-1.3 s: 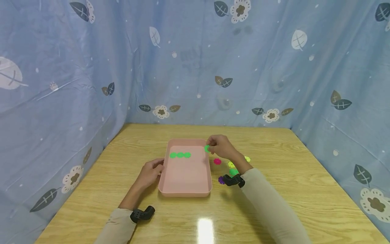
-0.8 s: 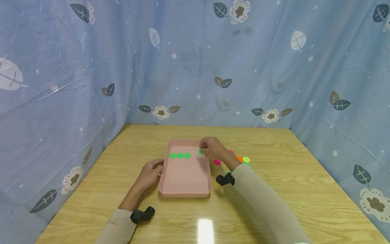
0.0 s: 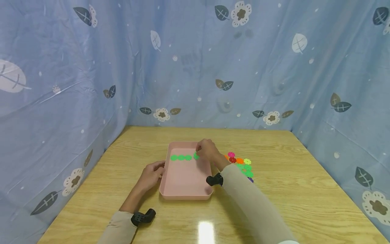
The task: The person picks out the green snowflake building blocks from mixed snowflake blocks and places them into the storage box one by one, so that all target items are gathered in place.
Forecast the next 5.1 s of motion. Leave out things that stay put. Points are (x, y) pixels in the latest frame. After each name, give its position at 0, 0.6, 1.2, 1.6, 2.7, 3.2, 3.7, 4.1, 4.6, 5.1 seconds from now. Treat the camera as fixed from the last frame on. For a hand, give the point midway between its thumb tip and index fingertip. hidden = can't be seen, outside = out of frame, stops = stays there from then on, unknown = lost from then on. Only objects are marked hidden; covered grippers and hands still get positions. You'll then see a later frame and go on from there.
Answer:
right hand: (198, 154) (199, 157) (199, 157) (198, 157) (195, 151) (199, 150) (208, 150) (214, 151) (222, 150) (227, 152)

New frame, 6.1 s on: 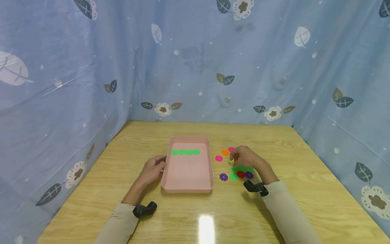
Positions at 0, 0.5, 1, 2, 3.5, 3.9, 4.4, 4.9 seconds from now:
green snowflake block: (234, 169) (234, 169) (233, 169) (223, 155) (203, 153) stops
right hand: (233, 164) (234, 169) (233, 170) (224, 153) (205, 152) (202, 149) stops

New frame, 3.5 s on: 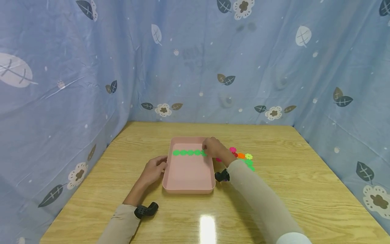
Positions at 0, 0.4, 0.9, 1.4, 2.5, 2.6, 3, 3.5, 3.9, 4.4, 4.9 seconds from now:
green snowflake block: (235, 178) (235, 178) (235, 178) (235, 178) (235, 178) (235, 178) (235, 178) (235, 178) (235, 178) (233, 177) (230, 171)
right hand: (206, 152) (203, 150) (203, 149) (203, 148) (218, 153) (219, 154) (225, 159) (233, 171) (236, 179) (236, 179) (233, 173)

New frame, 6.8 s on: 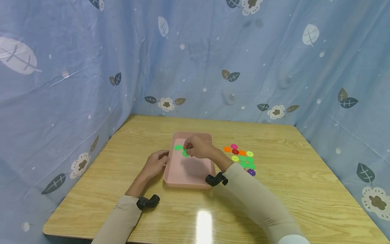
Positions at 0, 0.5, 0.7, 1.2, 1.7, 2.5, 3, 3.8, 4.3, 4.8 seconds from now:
green snowflake block: (185, 153) (182, 153) (181, 155) (178, 154) stops
right hand: (186, 153) (185, 153) (184, 154) (184, 153) (182, 153) (181, 151) (189, 146) (205, 139) (219, 142) (229, 148)

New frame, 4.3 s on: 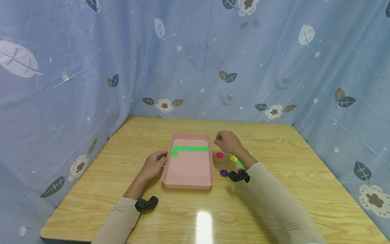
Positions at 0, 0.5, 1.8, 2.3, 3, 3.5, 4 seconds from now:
green snowflake block: (240, 159) (240, 159) (240, 159) (240, 156) (231, 148) (219, 145) (204, 143)
right hand: (217, 143) (228, 148) (241, 159) (243, 156) (233, 148) (221, 145) (207, 143)

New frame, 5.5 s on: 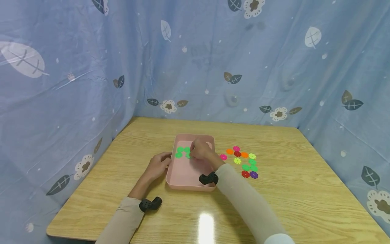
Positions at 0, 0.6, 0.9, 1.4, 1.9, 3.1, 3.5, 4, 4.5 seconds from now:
right hand: (192, 155) (192, 156) (190, 156) (193, 155) (203, 148) (230, 149) (242, 152) (252, 158) (255, 163)

